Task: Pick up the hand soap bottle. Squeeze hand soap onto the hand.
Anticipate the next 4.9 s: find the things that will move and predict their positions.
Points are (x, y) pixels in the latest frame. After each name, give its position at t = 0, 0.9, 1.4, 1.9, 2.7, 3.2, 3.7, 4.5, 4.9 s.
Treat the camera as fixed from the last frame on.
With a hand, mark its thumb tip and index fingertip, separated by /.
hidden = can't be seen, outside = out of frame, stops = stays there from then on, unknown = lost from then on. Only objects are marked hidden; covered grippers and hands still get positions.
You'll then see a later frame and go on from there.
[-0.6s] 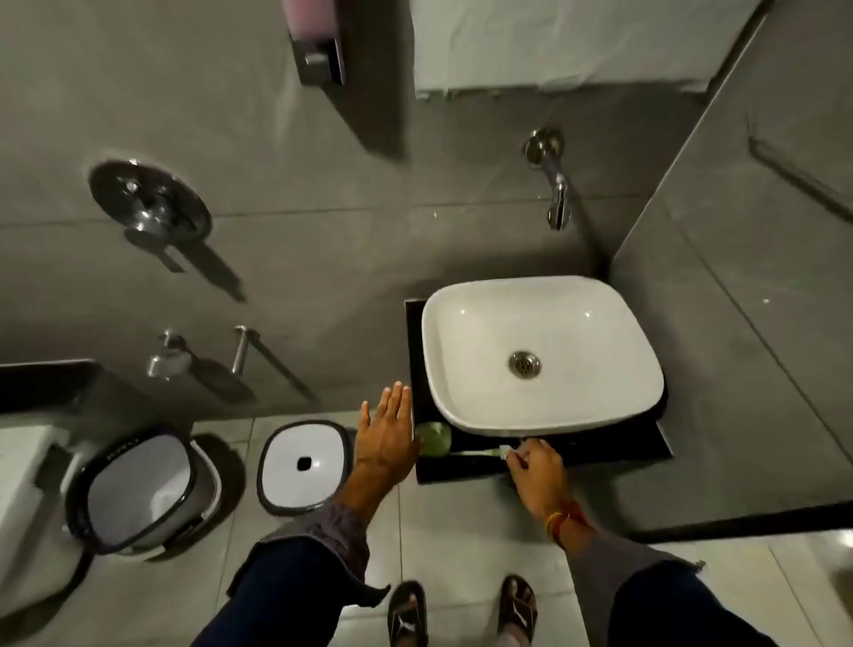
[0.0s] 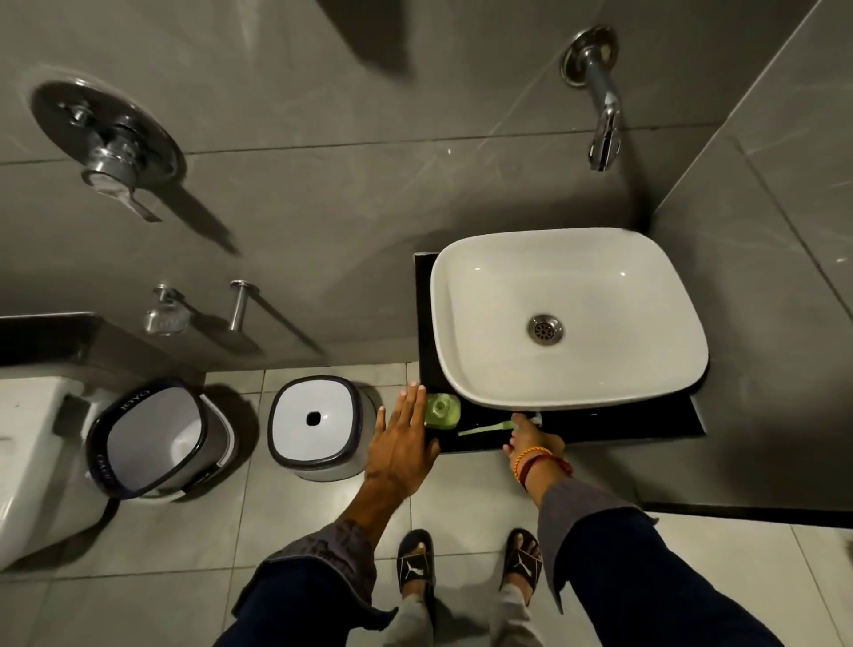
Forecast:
white soap pump with dip tube: (517, 423) (465, 383) (437, 405) stops
left hand: (437, 435)/(420, 385) (438, 436)/(418, 386) (443, 437)/(421, 389) (446, 438)/(422, 388) (448, 441)/(424, 391) (440, 446)/(421, 393) (441, 444)/(425, 393) (445, 449)/(425, 397) (449, 449)/(427, 400)
right hand: (510, 415)/(510, 431) (453, 397)/(471, 380) (434, 412)/(441, 391) (430, 411)/(441, 391) (430, 408)/(446, 395) (431, 417)/(446, 388) (426, 399)/(447, 400) (431, 408)/(451, 396) (434, 409)/(450, 396)

